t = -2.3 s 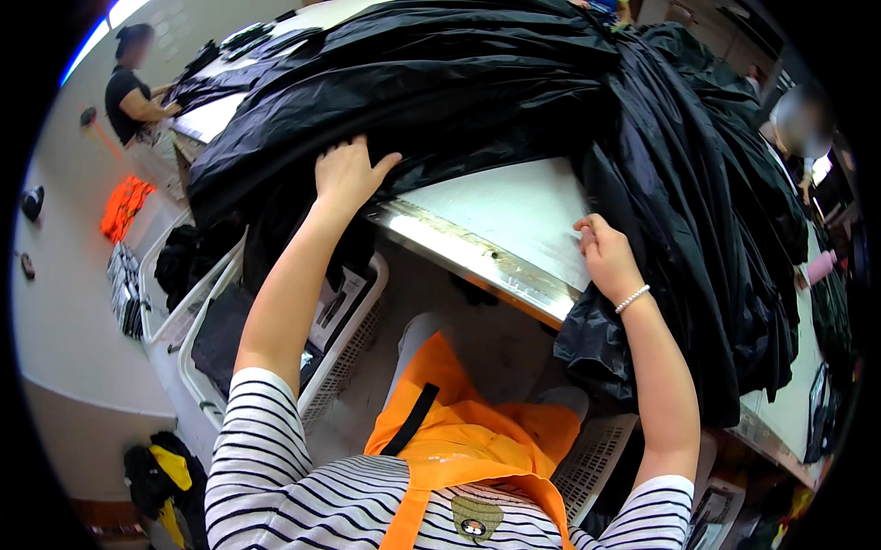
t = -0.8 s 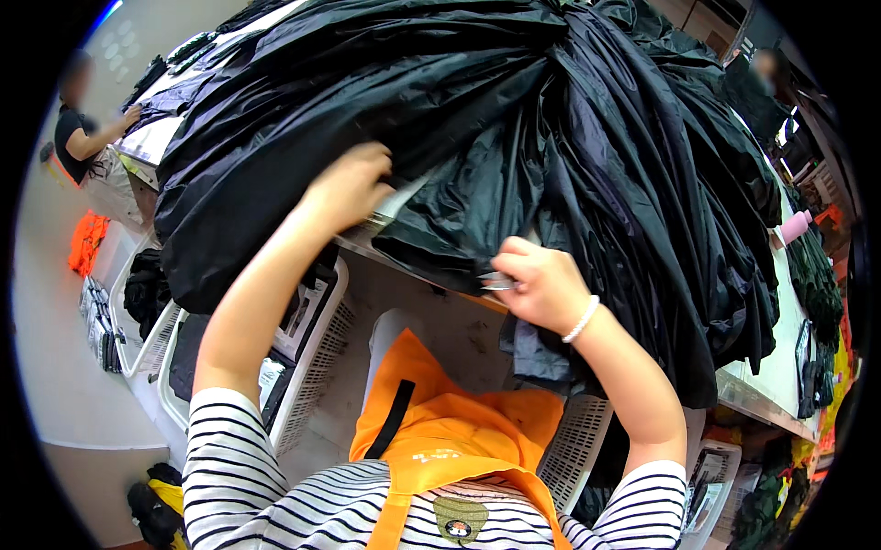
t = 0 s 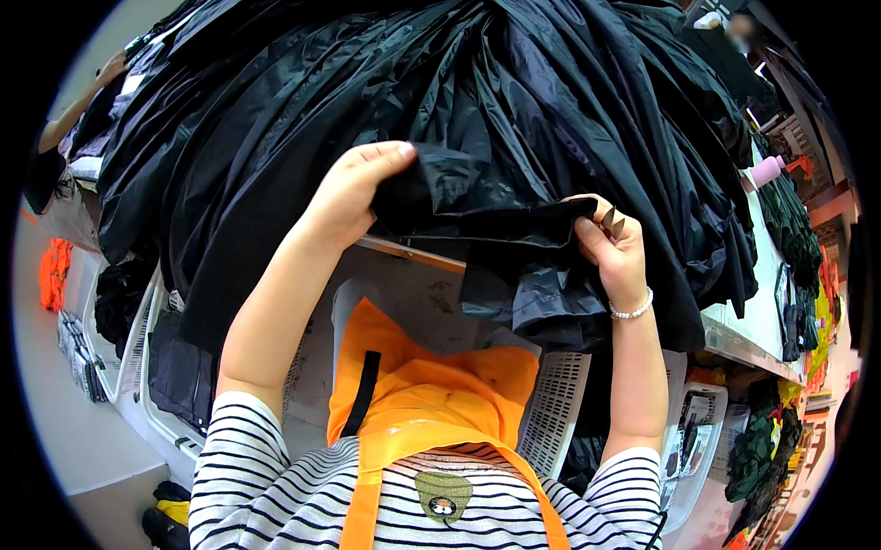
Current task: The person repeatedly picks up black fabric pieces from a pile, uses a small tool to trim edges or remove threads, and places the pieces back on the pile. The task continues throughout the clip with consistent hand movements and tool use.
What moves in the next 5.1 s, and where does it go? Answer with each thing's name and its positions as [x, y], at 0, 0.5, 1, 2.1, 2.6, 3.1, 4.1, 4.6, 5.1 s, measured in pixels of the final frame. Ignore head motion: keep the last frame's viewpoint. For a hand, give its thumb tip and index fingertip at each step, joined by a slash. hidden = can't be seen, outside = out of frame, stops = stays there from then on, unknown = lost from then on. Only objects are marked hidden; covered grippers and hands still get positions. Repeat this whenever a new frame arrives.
small metal thread snips: [611, 224] [614, 211] [491, 201] [544, 202] [556, 186] [534, 172] [564, 134] [525, 170] [524, 171]
black nylon garment piece: [475, 186] [465, 182] [447, 187] [482, 192] [490, 185] [495, 192] [482, 163] [543, 232] [543, 232]
black nylon garment piece: hidden hidden hidden hidden hidden hidden [377, 154] [377, 154] [395, 97]
left hand: [412, 154]/[427, 164] [366, 133]/[381, 143] [420, 146]/[444, 134] [487, 163]/[492, 172] [511, 193]/[508, 167] [492, 157]/[493, 149] [554, 241]/[556, 224] [409, 226]/[411, 173] [387, 132]/[363, 150]
right hand: [575, 221]/[572, 227] [580, 209]/[581, 228] [475, 207]/[491, 188] [521, 192]/[517, 174] [531, 172]/[536, 160] [537, 174]/[548, 163] [521, 138]/[530, 122] [526, 171]/[526, 173] [520, 156]/[514, 152]

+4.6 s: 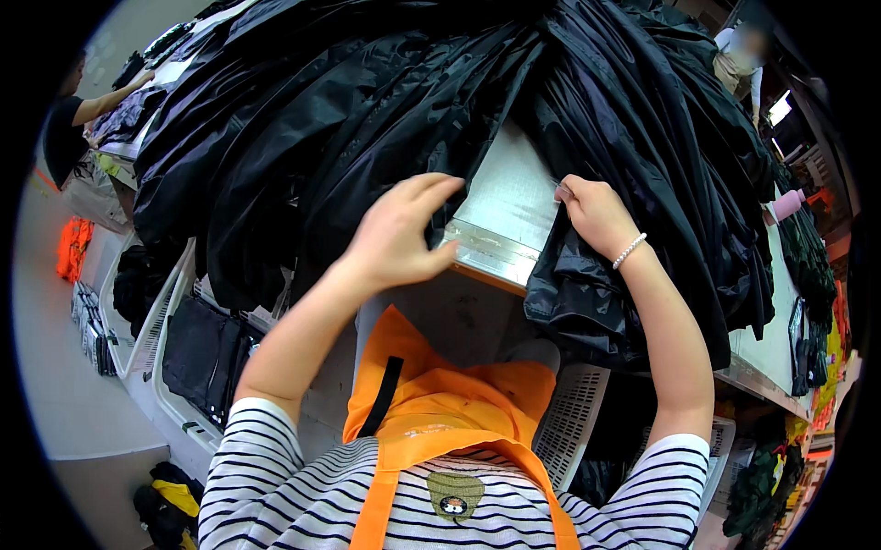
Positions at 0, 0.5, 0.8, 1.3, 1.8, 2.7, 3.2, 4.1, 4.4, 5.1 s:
small metal thread snips: [563, 194] [564, 195] [592, 221] [662, 234] [572, 208] [571, 203] [575, 204] [603, 177] [562, 184] [554, 195]
black nylon garment piece: [447, 137] [453, 115] [545, 172] [573, 193] [557, 166] [553, 157] [556, 162] [554, 167] [548, 161] [546, 161]
left hand: [456, 239]/[460, 189] [440, 148]/[414, 162] [486, 131]/[562, 194] [519, 250]/[533, 213] [519, 201]/[521, 203] [536, 197]/[536, 191] [535, 210]/[530, 196] [534, 192]/[528, 188] [529, 179]/[525, 177] [530, 195]/[523, 188]
right hand: [564, 195]/[564, 197] [562, 181]/[556, 177] [548, 227]/[577, 183] [634, 227]/[629, 216] [552, 208]/[558, 189] [563, 205]/[567, 190] [550, 204]/[557, 189] [577, 175]/[578, 173] [563, 193]/[570, 188] [551, 205]/[560, 193]

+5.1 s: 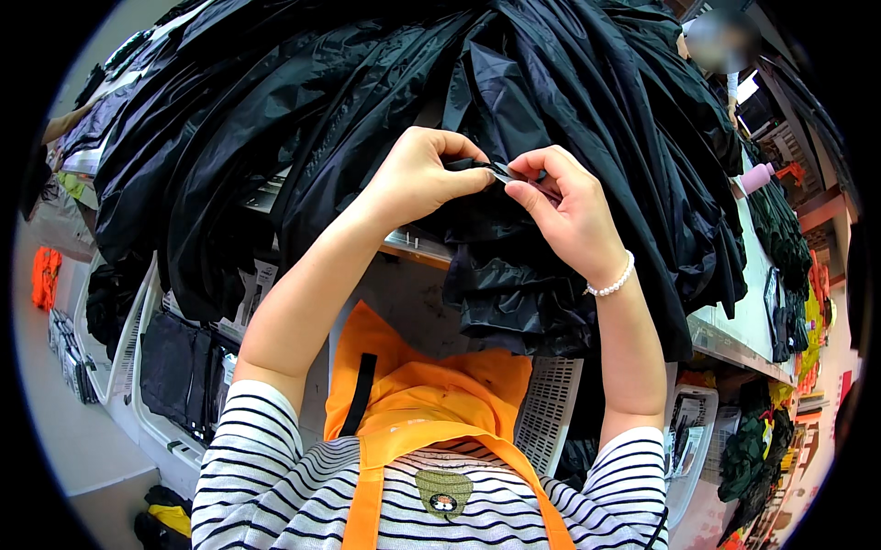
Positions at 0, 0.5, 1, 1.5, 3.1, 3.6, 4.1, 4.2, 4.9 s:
small metal thread snips: [512, 177] [513, 168] [559, 178] [453, 117] [542, 221] [631, 262] [563, 255] [545, 261] [564, 203]
black nylon garment piece: [502, 144] [503, 144] [507, 163] [534, 221] hidden hidden hidden hidden hidden
black nylon garment piece: hidden hidden [340, 155] [340, 155] [435, 190] [465, 215] [470, 221] [471, 218] [475, 234]
left hand: [488, 180]/[481, 173] [492, 183]/[487, 176] [475, 169]/[484, 125] [590, 279]/[602, 265] [503, 366]/[448, 280] [406, 260]/[423, 260] [461, 231]/[473, 229] [464, 224]/[475, 226] [481, 252]/[473, 232]
right hand: [510, 188]/[519, 176] [514, 177]/[523, 167] [527, 182]/[530, 190] [459, 129]/[458, 149] [498, 215]/[510, 255] [548, 245]/[576, 201] [518, 245]/[519, 221] [513, 252]/[508, 226] [533, 198]/[534, 193]

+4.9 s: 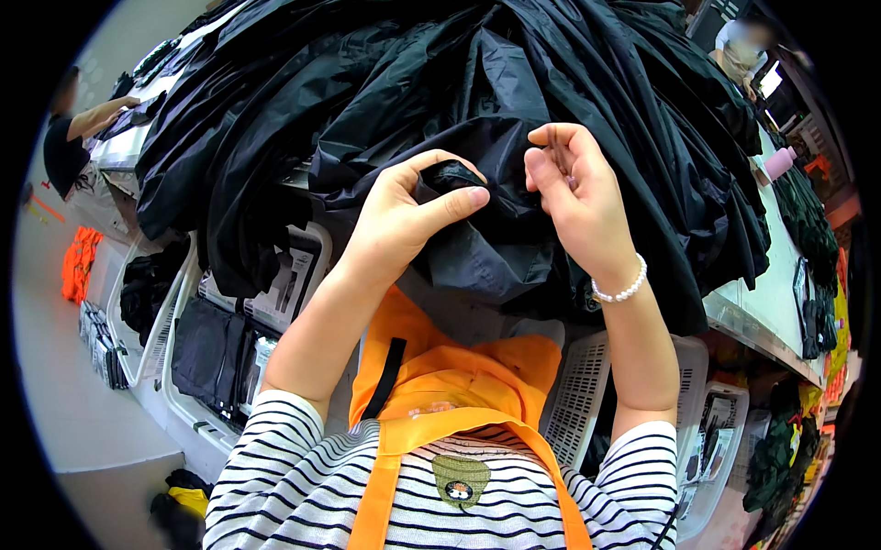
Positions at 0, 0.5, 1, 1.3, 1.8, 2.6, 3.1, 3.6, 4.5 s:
small metal thread snips: [562, 158] [529, 196] [527, 194] [528, 173] [528, 154] hidden hidden [551, 319] [596, 172]
black nylon garment piece: [489, 199] [487, 203] [485, 204] [525, 237] [556, 251] hidden hidden hidden hidden
black nylon garment piece: hidden hidden hidden [257, 172] [257, 172] [397, 158] [548, 205] [504, 228] [486, 213]
left hand: [486, 201]/[480, 187] [487, 191]/[478, 187] [488, 194]/[482, 191] [568, 394]/[570, 370] [335, 213]/[302, 182] [251, 68]/[290, 63] [560, 277]/[576, 123] [559, 222]/[538, 184] [501, 193]/[510, 204]
right hand: [531, 154]/[534, 151] [512, 201]/[525, 188] [511, 194]/[525, 179] [493, 133]/[496, 123] [521, 156]/[535, 162] [493, 181]/[478, 138] [604, 223]/[573, 179] [580, 289]/[562, 261] [547, 187]/[545, 179]

